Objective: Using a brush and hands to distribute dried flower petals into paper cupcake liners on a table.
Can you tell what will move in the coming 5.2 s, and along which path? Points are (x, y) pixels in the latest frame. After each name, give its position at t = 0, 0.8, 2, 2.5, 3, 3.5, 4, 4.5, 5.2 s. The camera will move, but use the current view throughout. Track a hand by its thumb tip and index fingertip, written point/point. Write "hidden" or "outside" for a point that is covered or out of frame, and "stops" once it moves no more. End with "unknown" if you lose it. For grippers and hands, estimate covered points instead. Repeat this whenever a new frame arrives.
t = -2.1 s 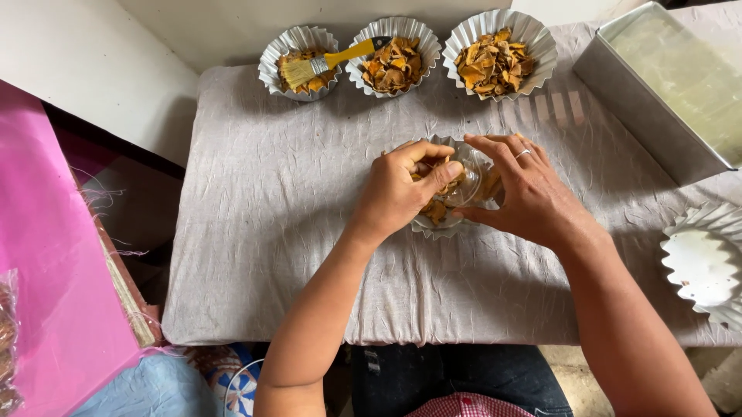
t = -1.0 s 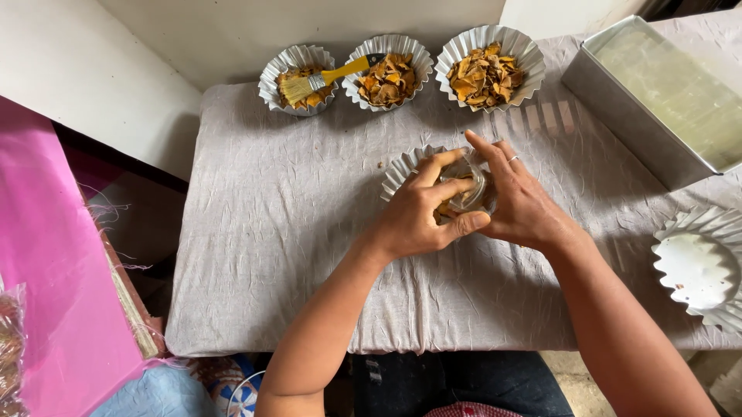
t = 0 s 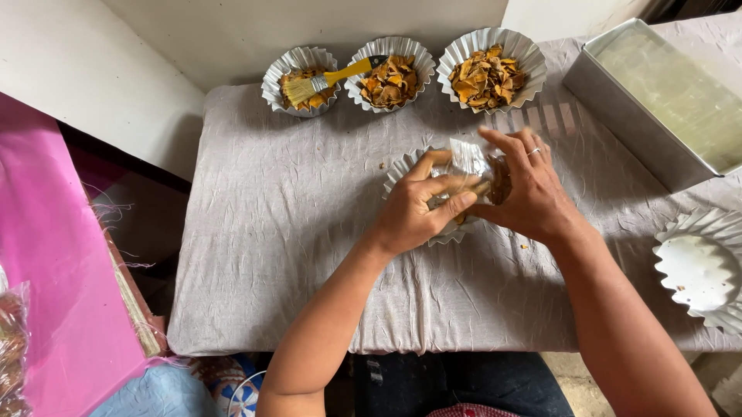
clear plastic pouch: (481, 171) (472, 144) (492, 171) (502, 173) (498, 180) (481, 184) (480, 185) (485, 179) (494, 172)
handful of dried orange pieces: hidden hidden hidden (452, 207) (458, 202) (442, 186) (442, 182) (469, 173) hidden
left hand: (466, 199)/(475, 187) (448, 178)/(443, 158) (477, 211)/(490, 183) (448, 222)/(453, 194) (444, 207)/(450, 200) (458, 203)/(453, 189) (455, 189)/(451, 163) (450, 181)/(469, 150) (415, 234)/(421, 228)
right hand: (469, 210)/(487, 132) (516, 144)/(520, 143) (472, 211)/(495, 129) (491, 217)/(509, 139) (490, 214)/(495, 151) (472, 218)/(472, 150) (473, 218)/(474, 144) (470, 217)/(489, 143) (476, 207)/(501, 131)

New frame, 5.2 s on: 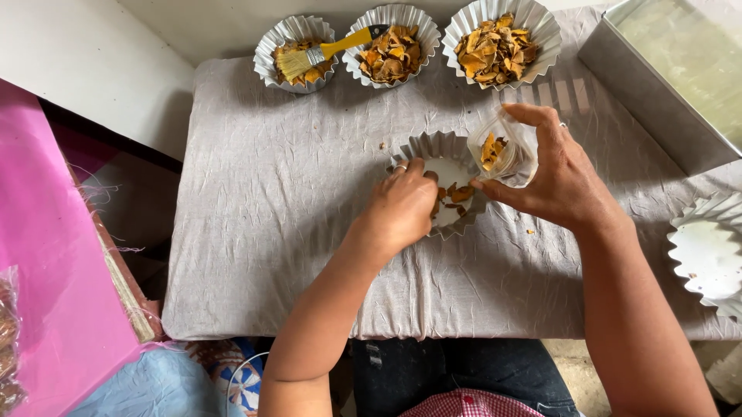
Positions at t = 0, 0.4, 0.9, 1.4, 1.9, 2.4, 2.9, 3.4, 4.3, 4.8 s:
clear plastic pouch: (502, 153) (502, 153) (489, 160) (487, 166) (492, 163) (503, 145) (499, 144) (498, 149) (493, 159) (486, 167)
handful of dried orange pieces: (454, 195) (456, 195) (464, 151) (467, 156) hidden hidden hidden hidden hidden hidden
left hand: (416, 219)/(422, 212) (433, 213)/(442, 211) (462, 167)/(456, 122) (459, 157)/(455, 150) (487, 191)/(485, 158) (445, 200)/(463, 201) (438, 195)/(448, 198) (426, 193)/(434, 187) (430, 204)/(439, 201) (455, 151)/(471, 129)
right hand: (481, 190)/(511, 108) (481, 194)/(507, 117) (473, 201)/(493, 124) (471, 202)/(489, 125) (475, 194)/(494, 123) (484, 179)/(511, 100) (478, 181)/(505, 101) (479, 185)/(502, 103) (477, 197)/(490, 117) (467, 199)/(481, 118)

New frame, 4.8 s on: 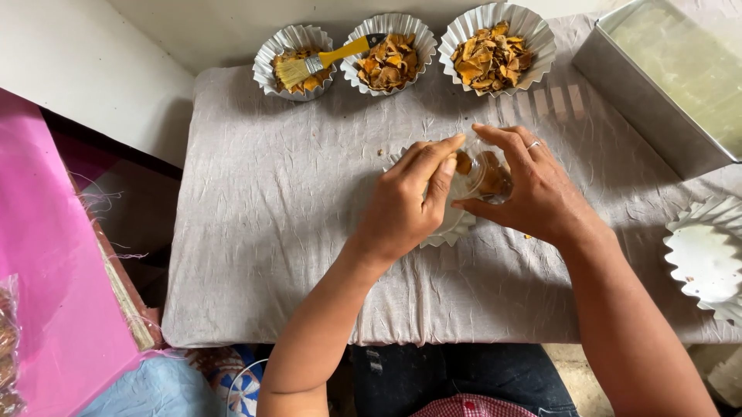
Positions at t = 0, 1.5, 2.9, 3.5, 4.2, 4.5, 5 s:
clear plastic pouch: (482, 174) (488, 165) (489, 164) (486, 172) (491, 172) (497, 187) (491, 189)
left hand: (452, 159)/(467, 137) (430, 207)/(439, 211) (420, 212)/(432, 215) (459, 176)/(467, 163) (473, 192)/(475, 157) (466, 189)/(479, 156) (461, 191)/(464, 161)
right hand: (464, 206)/(477, 126) (472, 203)/(487, 120) (471, 201)/(487, 120) (468, 207)/(478, 126) (472, 207)/(485, 124) (510, 157)/(510, 162) (512, 152)/(489, 143)

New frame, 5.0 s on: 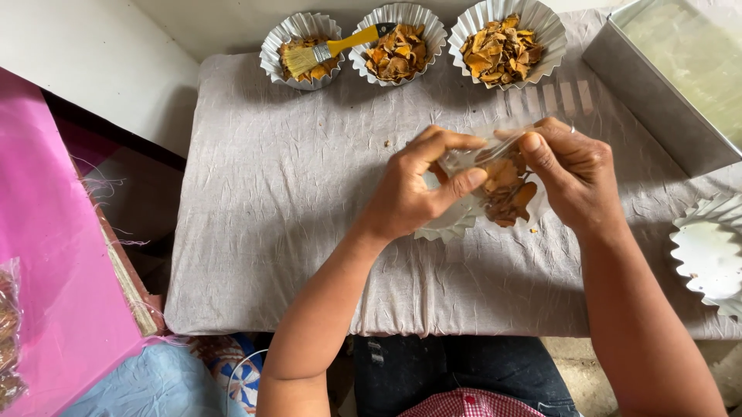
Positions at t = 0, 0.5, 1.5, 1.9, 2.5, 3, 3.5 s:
clear plastic pouch: (504, 180) (507, 192) (509, 160) (517, 144) (509, 146) (505, 153) (512, 153)
left hand: (475, 180)/(478, 150) (480, 176)/(471, 130) (481, 173)/(489, 151) (411, 218)/(423, 220) (420, 195)/(436, 197) (466, 145)/(461, 152) (500, 168)/(500, 161)
right hand: (527, 142)/(502, 133) (509, 157)/(491, 145) (475, 186)/(508, 105) (492, 177)/(522, 93) (488, 180)/(510, 98) (480, 189)/(502, 104) (479, 181)/(518, 95)

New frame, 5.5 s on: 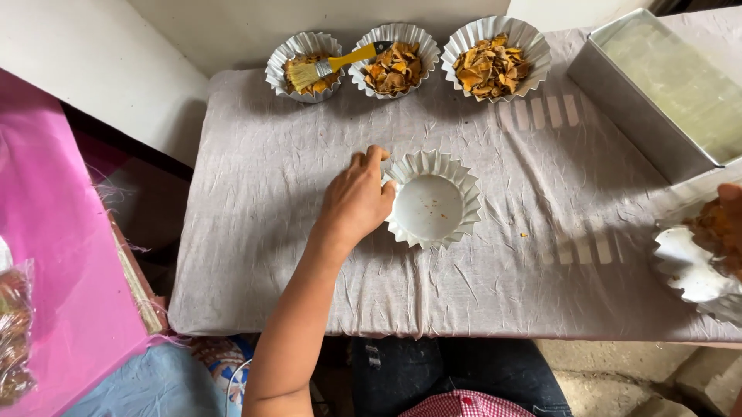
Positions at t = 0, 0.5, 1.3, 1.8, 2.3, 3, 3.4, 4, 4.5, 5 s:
clear plastic pouch: (707, 214) (702, 211) (686, 200) stops
fluted metal cup: (430, 199) (522, 131) stops
small fluted metal cup of dried pieces: (305, 67) (305, 67) (301, 122) (414, 136) (415, 128) stops
yellow-handled brush: (337, 63) (337, 63) (336, 151) (454, 183) (436, 171) (317, 110) (351, 131) (350, 122) (354, 124) (357, 128)
dried orange slice: hidden hidden hidden hidden hidden (414, 159) (430, 139) (529, 148) stops
left hand: (393, 185)/(384, 160) (352, 113)/(347, 79) (330, 166)/(327, 152) (421, 191)/(442, 170) (431, 179)/(433, 166) (346, 114)/(339, 106) (381, 123)/(367, 116) stops

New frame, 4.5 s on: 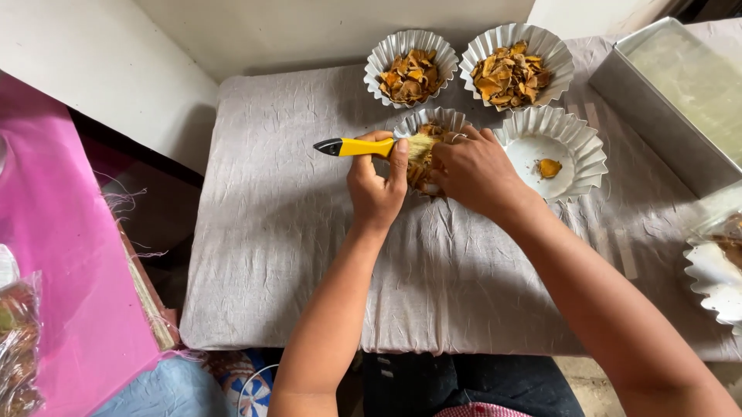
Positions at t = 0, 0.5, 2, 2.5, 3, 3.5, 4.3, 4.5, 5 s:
yellow-handled brush: (374, 147) (378, 151) (402, 176) (397, 157) (393, 154) (390, 150) (390, 156) (384, 152) (377, 154)
dried orange slice: hidden (476, 136) (446, 151) (470, 141) (505, 155) (540, 169) (540, 169) hidden hidden
left hand: (403, 140)/(390, 133) (402, 144)/(393, 135) (425, 160)/(413, 149) (421, 151)/(413, 140) (414, 144)/(406, 134) (408, 145)/(401, 136) (411, 150)/(405, 140) (406, 144)/(401, 136) (400, 147)/(395, 137)
right hand: (432, 176)/(439, 170) (492, 138)/(494, 134) (455, 145)/(454, 132) (485, 146)/(484, 128) (458, 170)/(457, 156) (444, 160)/(444, 150) (544, 141)/(554, 134) (479, 145)/(474, 140) (457, 155)/(451, 140)

